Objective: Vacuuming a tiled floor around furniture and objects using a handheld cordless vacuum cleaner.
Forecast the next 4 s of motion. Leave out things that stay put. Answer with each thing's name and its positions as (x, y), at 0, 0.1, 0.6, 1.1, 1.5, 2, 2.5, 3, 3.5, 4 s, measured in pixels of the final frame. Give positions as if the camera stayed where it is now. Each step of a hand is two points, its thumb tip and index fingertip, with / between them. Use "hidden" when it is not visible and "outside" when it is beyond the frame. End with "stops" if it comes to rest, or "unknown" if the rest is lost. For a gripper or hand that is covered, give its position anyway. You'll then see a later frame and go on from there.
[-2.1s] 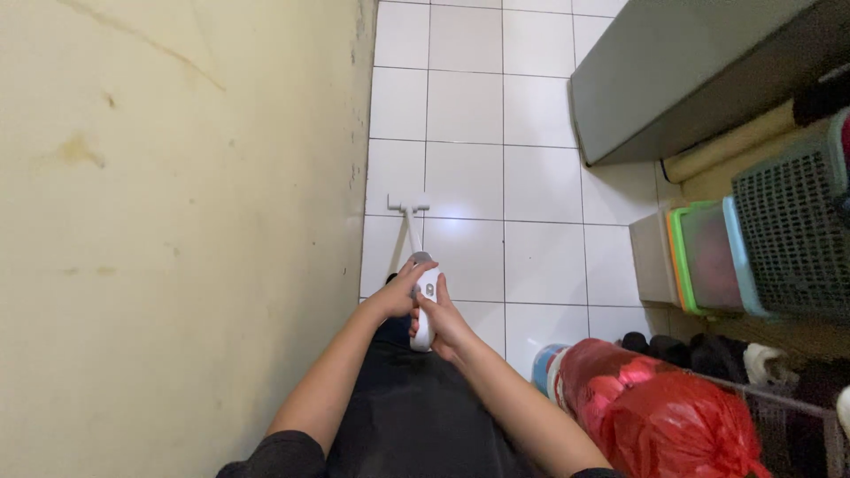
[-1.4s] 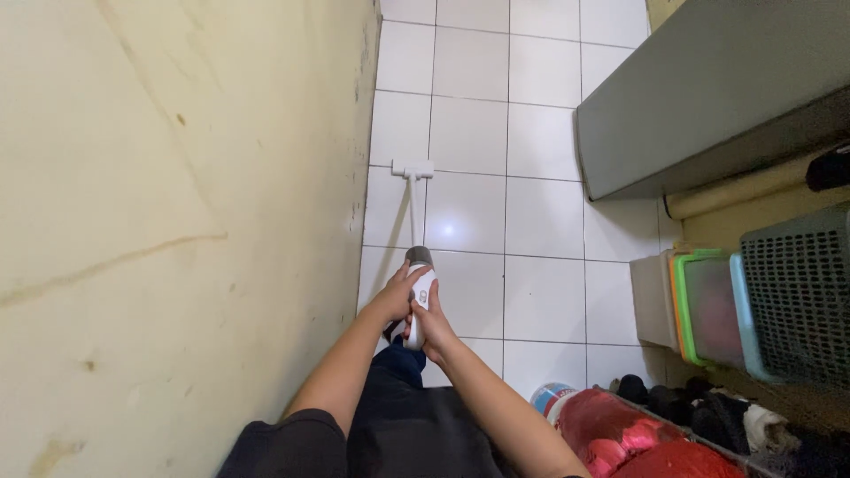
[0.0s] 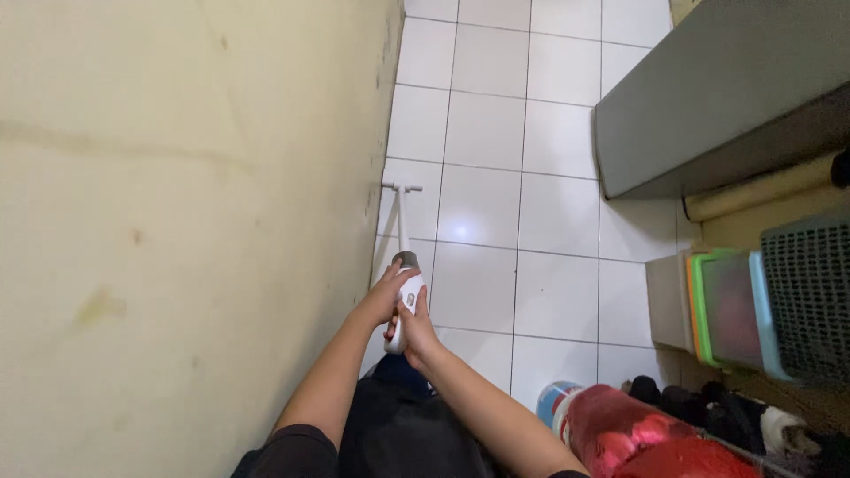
white cordless stick vacuum cleaner: (406, 260) (405, 258) (415, 245) (420, 286) (406, 329) (395, 384) (399, 343) (404, 306) (416, 370) (413, 368)
left hand: (400, 301)/(418, 271) (402, 300)/(417, 270) (413, 286)/(425, 260) (420, 324)/(433, 292) (410, 357)/(423, 334) (389, 420)/(410, 388) (396, 361)/(409, 348) (403, 334)/(415, 315) (417, 411)/(425, 372) (407, 414)/(419, 374)
right hand: (401, 302)/(425, 285) (400, 303)/(425, 285) (412, 291)/(435, 273) (417, 322)/(445, 307) (401, 367)/(432, 348) (387, 433)/(421, 406) (387, 390)/(413, 364) (400, 354)/(423, 334) (405, 428)/(432, 390) (393, 429)/(425, 390)

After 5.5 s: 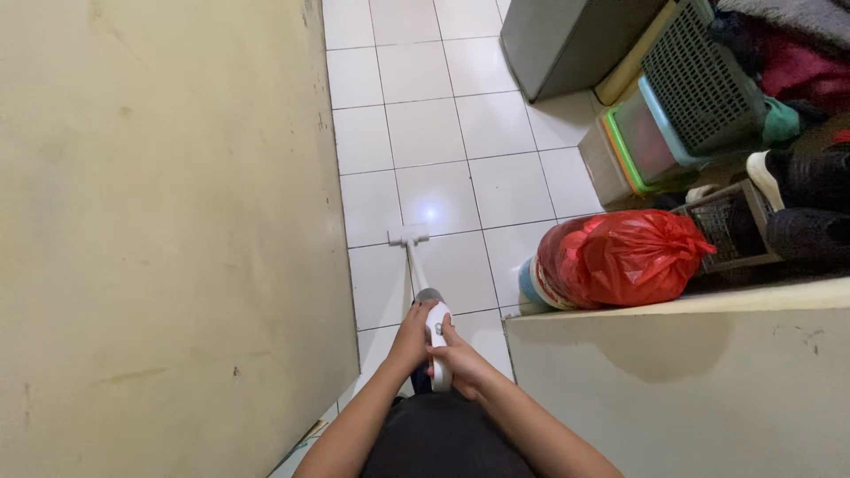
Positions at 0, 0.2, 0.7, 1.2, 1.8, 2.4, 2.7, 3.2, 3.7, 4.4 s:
white cordless stick vacuum cleaner: (428, 296) (423, 277) (403, 226) (427, 260) (460, 310) (440, 238) (432, 205) (436, 226) (478, 281) (468, 218)
left hand: (433, 332)/(435, 302) (422, 306)/(429, 286) (406, 271)/(410, 236) (435, 315)/(434, 269) (469, 354)/(462, 313) (451, 283)/(443, 244) (439, 259)/(435, 220) (442, 279)/(445, 235) (488, 328)/(490, 280) (474, 268)/(475, 228)
right hand: (428, 348)/(446, 315) (420, 330)/(439, 298) (403, 270)/(420, 248) (429, 308)/(446, 282) (458, 357)/(473, 324) (439, 277)/(449, 255) (427, 244)/(445, 222) (434, 271)/(451, 244) (479, 320)/(495, 294) (466, 258)/(478, 235)

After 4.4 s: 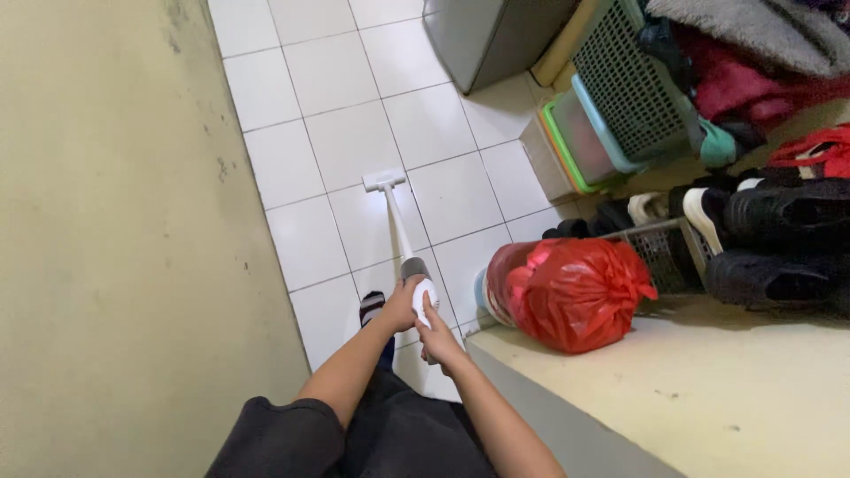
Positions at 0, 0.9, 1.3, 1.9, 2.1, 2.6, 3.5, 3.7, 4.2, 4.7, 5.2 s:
white cordless stick vacuum cleaner: (413, 268) (449, 341) (443, 323) (402, 234) (403, 233) (442, 313) (425, 247) (417, 217) (431, 274) (443, 319) (450, 216)
left hand: (426, 318)/(423, 274) (464, 386)/(462, 336) (456, 371)/(452, 322) (407, 285)/(409, 244) (409, 286)/(411, 243) (448, 361)/(453, 314) (425, 300)/(432, 259) (412, 264)/(425, 230) (423, 326)/(445, 283) (431, 367)/(454, 325) (436, 271)/(463, 232)
right hand: (416, 321)/(426, 290) (454, 396)/(470, 360) (444, 384)/(458, 348) (393, 284)/(409, 256) (394, 284)/(413, 256) (437, 368)/(456, 337) (409, 304)/(437, 277) (397, 268)/(426, 248) (425, 320)/(451, 303) (431, 373)/(456, 347) (439, 257)/(463, 247)

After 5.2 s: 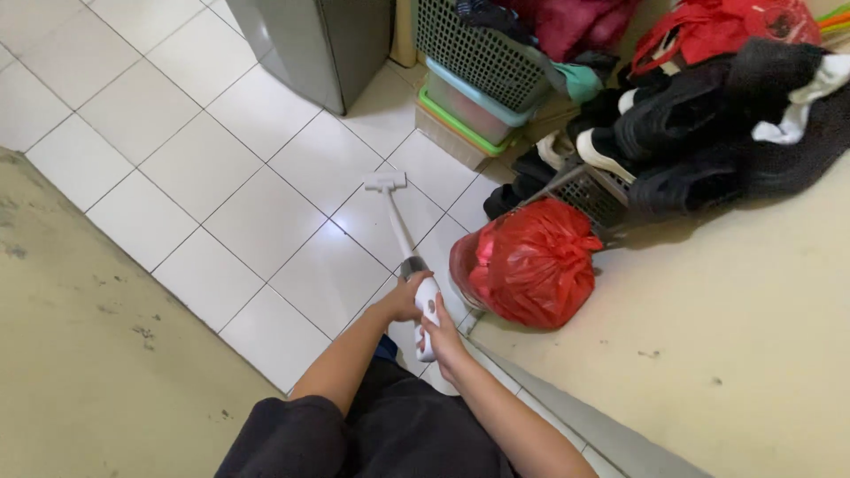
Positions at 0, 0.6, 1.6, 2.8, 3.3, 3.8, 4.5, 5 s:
white cordless stick vacuum cleaner: (413, 267) (412, 249) (472, 352) (478, 394) (510, 434) (487, 397) (538, 469) (525, 445)
left hand: (425, 320)/(432, 272) (420, 304)/(428, 259) (469, 408)/(492, 357) (488, 445)/(486, 392) outside/(514, 428) (510, 442)/(497, 393) outside/(541, 454) outside/(527, 436)
right hand: (423, 319)/(439, 292) (417, 301)/(435, 277) (474, 413)/(491, 382) (489, 467)/(503, 421) outside/(534, 456) (513, 468)/(516, 420) outside outside/(552, 466)

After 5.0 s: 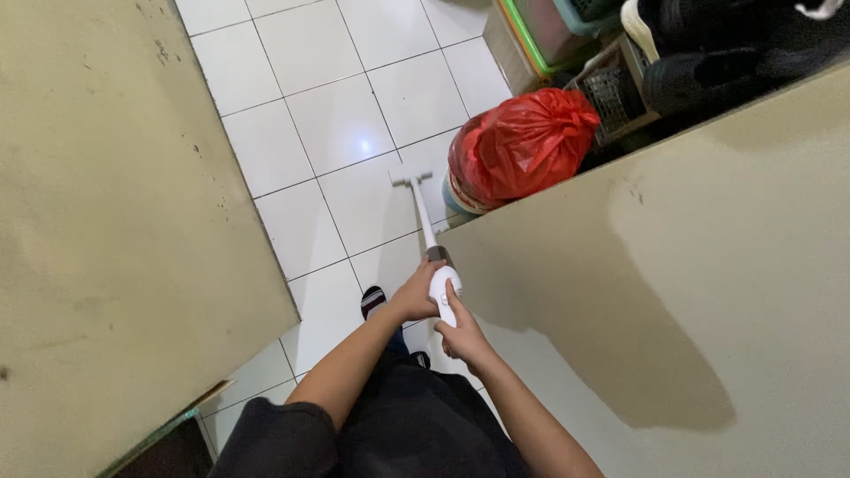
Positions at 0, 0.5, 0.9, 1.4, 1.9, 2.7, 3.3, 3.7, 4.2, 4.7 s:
white cordless stick vacuum cleaner: (437, 256) (416, 241) (427, 310) (437, 337) (401, 264) (413, 297) (394, 317) (374, 251) (377, 256) (418, 350)
left hand: (450, 312)/(443, 261) (418, 298)/(421, 248) (431, 357)/(433, 308) (457, 386)/(452, 329) (420, 315)/(410, 264) (431, 339)/(416, 284) (416, 358)/(407, 310) (389, 298)/(385, 255) (386, 300)/(384, 257) (445, 381)/(433, 341)
right hand: (439, 327)/(451, 281) (411, 305)/(422, 267) (428, 375)/(438, 331) (451, 397)/(464, 352) (409, 319)/(418, 286) (431, 333)/(430, 312) (401, 367)/(413, 331) (380, 301)/(389, 271) (382, 308)/(390, 275) (443, 397)/(442, 353)

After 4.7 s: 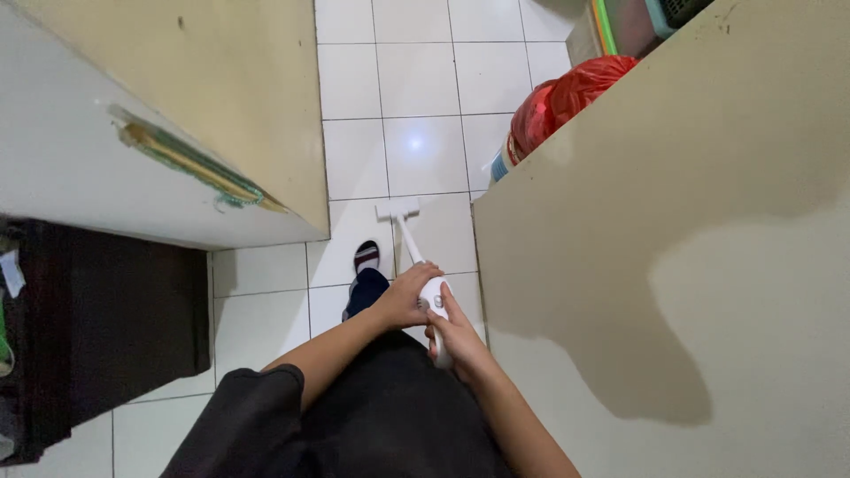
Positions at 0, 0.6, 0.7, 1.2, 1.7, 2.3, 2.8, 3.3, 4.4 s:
white cordless stick vacuum cleaner: (425, 271) (409, 208) (403, 194) (393, 186) (396, 216) (390, 167) (386, 164) (375, 196) (366, 156)
left hand: (435, 315)/(440, 274) (404, 257)/(420, 219) (397, 242)/(411, 205) (387, 234)/(399, 195) (401, 269)/(414, 220) (383, 212)/(400, 180) (379, 209)/(392, 175) (379, 242)/(386, 205) (362, 206)/(374, 166)
right hand: (430, 311)/(444, 284) (401, 244)/(421, 227) (391, 230)/(411, 212) (378, 218)/(400, 202) (397, 249)/(420, 231) (380, 199)/(402, 185) (373, 193)/(397, 179) (366, 222)/(390, 208) (352, 191)/(378, 176)

